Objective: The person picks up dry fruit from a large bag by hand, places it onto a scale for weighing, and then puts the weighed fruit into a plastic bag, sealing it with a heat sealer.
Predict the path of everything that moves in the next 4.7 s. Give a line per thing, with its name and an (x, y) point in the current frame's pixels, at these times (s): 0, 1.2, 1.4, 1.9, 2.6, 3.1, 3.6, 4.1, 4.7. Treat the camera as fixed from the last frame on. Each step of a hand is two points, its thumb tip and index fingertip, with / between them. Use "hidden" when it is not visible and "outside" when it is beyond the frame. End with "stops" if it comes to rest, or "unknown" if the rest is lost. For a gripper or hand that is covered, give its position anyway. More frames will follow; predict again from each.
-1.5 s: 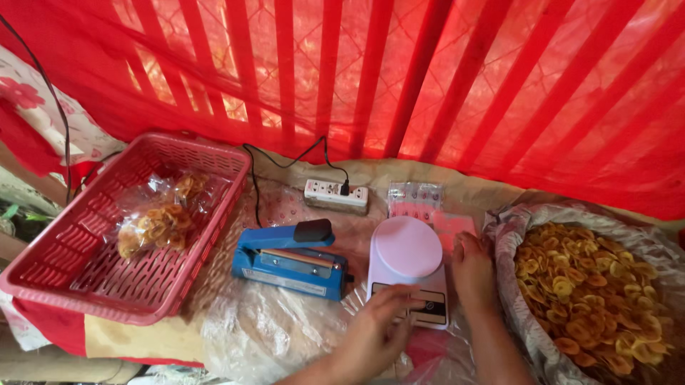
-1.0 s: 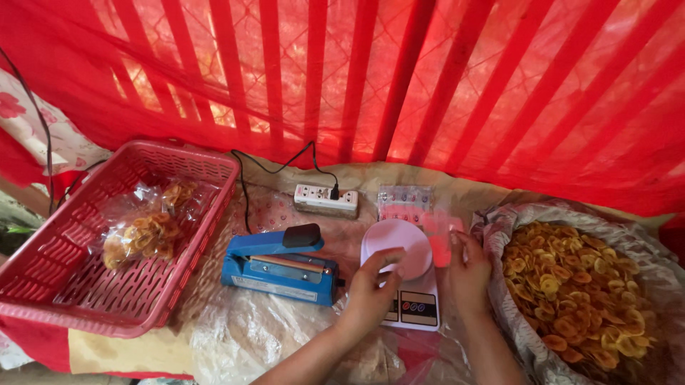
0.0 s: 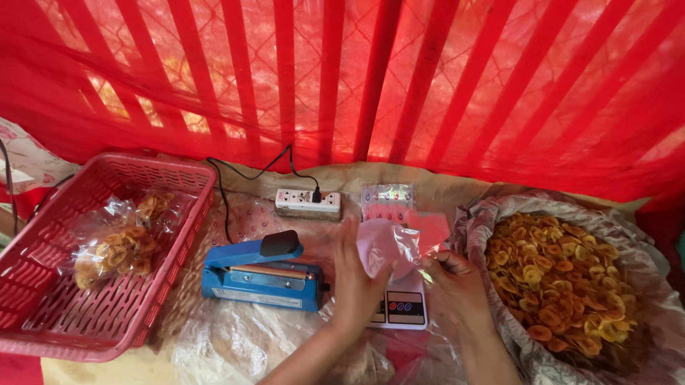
handful of dried banana chips: hidden hidden hidden hidden hidden hidden (540, 254) (418, 232) (413, 234)
left hand: (388, 264)/(353, 225) (390, 278)/(406, 264) (390, 273)/(406, 248) (389, 253)/(396, 238) (389, 251)/(401, 230) (387, 251)/(401, 233) (396, 253)/(413, 233) (407, 251)/(414, 229) (408, 253)/(413, 220)
right hand: (429, 263)/(428, 261) (431, 264)/(433, 258) (426, 273)/(419, 268) (469, 251)/(474, 238) (539, 268)/(546, 254) (511, 277)/(520, 255) (543, 247)/(548, 243) (424, 244)/(423, 226) (413, 243)/(416, 226)

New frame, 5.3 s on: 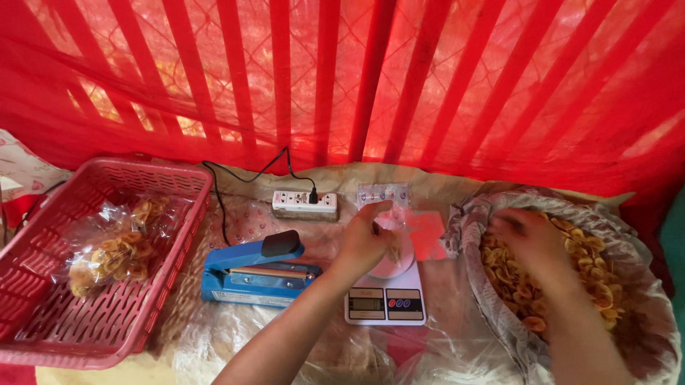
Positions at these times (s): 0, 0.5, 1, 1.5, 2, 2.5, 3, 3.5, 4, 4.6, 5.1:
small clear plastic bag: (393, 237) (388, 234) (393, 236) (395, 231) (384, 227) (386, 227) (395, 236) (400, 237) (398, 235) (391, 233) (387, 252)
handful of dried banana chips: hidden hidden (495, 236) (406, 222) hidden hidden hidden hidden hidden hidden hidden
handful of dried banana chips: hidden hidden hidden hidden hidden hidden (513, 233) (404, 221) hidden hidden hidden
left hand: (387, 230)/(390, 199) (383, 230)/(387, 200) (388, 237)/(393, 211) (395, 236)/(391, 214) (379, 224)/(381, 199) (383, 225)/(382, 202) (397, 235)/(396, 212) (400, 239)/(396, 210) (385, 222)/(384, 212) (365, 260)/(380, 231) (363, 279)/(377, 262)
right hand: (491, 223)/(491, 214) (537, 283)/(541, 268) (500, 241)/(498, 225) (407, 220)/(406, 198) (495, 279)/(500, 255) (508, 275)/(512, 258) (520, 235)/(520, 225) (407, 231)/(416, 216) (414, 237)/(408, 230) (419, 238)/(410, 228) (432, 275)/(430, 266)

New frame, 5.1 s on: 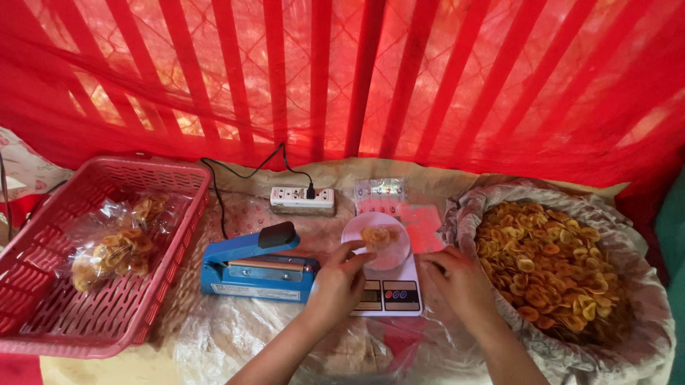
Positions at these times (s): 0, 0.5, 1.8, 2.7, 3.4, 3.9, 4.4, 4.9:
small clear plastic bag: (380, 244) (380, 244) (391, 226) (389, 227) (391, 224) (384, 248) stops
pinch of dried banana chips: hidden hidden (489, 249) (404, 205) hidden hidden hidden hidden
left hand: (360, 272)/(373, 255) (358, 272)/(372, 258) (376, 222)/(388, 208) (383, 226)/(395, 216) (377, 222)/(387, 207) (371, 268)/(389, 255) (367, 266)/(382, 254) (361, 275)/(373, 262)
right hand: (427, 267)/(425, 258) (454, 271)/(444, 256) (486, 258)/(490, 239) (390, 206)/(397, 195) (441, 213)/(443, 201) (506, 244)/(509, 233) (505, 285)/(514, 263) (526, 269)/(525, 260)

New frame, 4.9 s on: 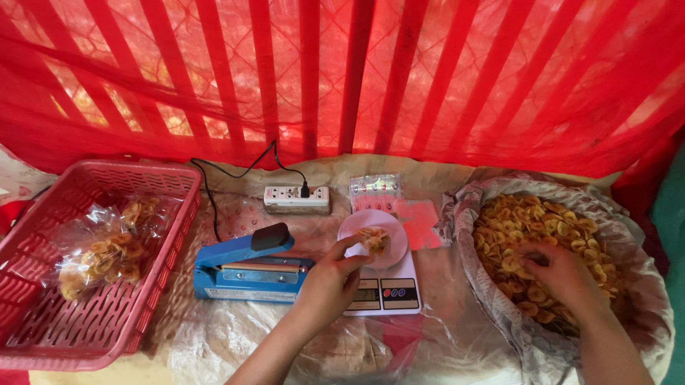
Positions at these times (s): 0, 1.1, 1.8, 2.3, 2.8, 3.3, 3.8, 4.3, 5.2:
small clear plastic bag: (375, 245) (369, 247) (373, 248) (373, 248) (373, 248) (380, 246) (386, 266) (391, 274) (397, 254)
pinch of dried banana chips: (518, 260) (381, 247) (413, 270) (380, 260) hidden hidden hidden hidden hidden
left hand: (357, 274)/(370, 260) (351, 280)/(365, 266) (350, 281)/(365, 266) (356, 283)/(369, 268) (350, 288)/(368, 269) (354, 258)/(357, 242) (371, 260)/(364, 254) (374, 268)/(370, 261) (376, 243)/(368, 217)
right hand: (522, 262)/(521, 253) (389, 258)/(385, 245) (412, 271)/(411, 254) (393, 269)/(391, 254) (422, 281)/(410, 259) (411, 267)/(404, 257) (418, 269)/(422, 263) (416, 275)/(421, 270) (428, 238)/(417, 234)

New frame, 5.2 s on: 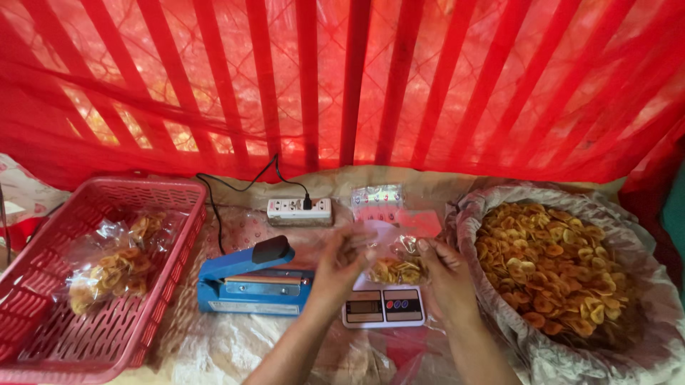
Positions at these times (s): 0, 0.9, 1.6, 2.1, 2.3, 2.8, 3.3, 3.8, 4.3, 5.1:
small clear plastic bag: (394, 263) (386, 274) (386, 278) (369, 286) (365, 291) (339, 292) (274, 282) (258, 282) (261, 279) (259, 276)
left hand: (372, 253)/(364, 227) (341, 262)/(349, 257) (345, 281)/(349, 259) (344, 272)/(358, 272) (336, 277)/(349, 276) (307, 281)/(316, 276) (247, 307)/(258, 296) (246, 305)/(251, 290) (256, 300)/(258, 289) (256, 300)/(258, 289)
right hand: (424, 246)/(413, 243) (420, 256)/(410, 248) (420, 257)/(411, 254) (393, 271)/(386, 263) (386, 271)/(376, 265) (356, 273)/(345, 272) (284, 256)/(276, 252) (285, 295)/(264, 293) (303, 295)/(284, 289) (288, 275)/(272, 256)

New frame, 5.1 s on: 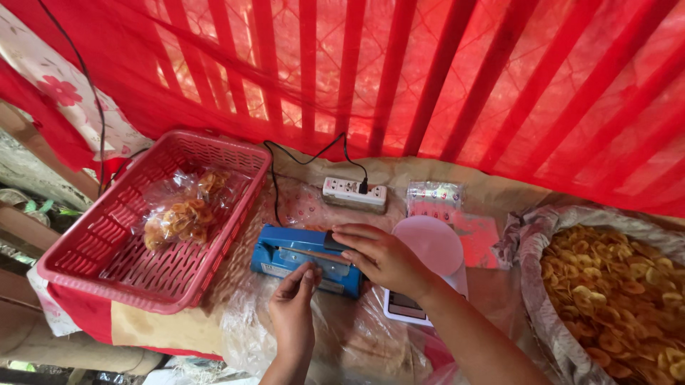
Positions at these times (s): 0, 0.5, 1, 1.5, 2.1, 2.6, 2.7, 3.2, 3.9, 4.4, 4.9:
left hand: (307, 274)/(309, 264) (307, 277)/(310, 267) (301, 273)/(312, 275) (309, 271)/(317, 273) (311, 269)/(320, 276) (316, 268)/(322, 278) (317, 266)/(322, 278) (320, 256)/(327, 267) (318, 262)/(327, 269) (318, 262)/(327, 271) (311, 263)/(325, 272)
right hand: (346, 258)/(333, 236) (350, 265)/(341, 246) (351, 262)/(342, 246) (351, 264)/(341, 249) (351, 263)/(341, 247) (351, 263)/(342, 245) (350, 262)/(340, 244) (339, 246)/(329, 229) (347, 262)/(340, 244) (348, 262)/(341, 246) (351, 264)/(343, 249)

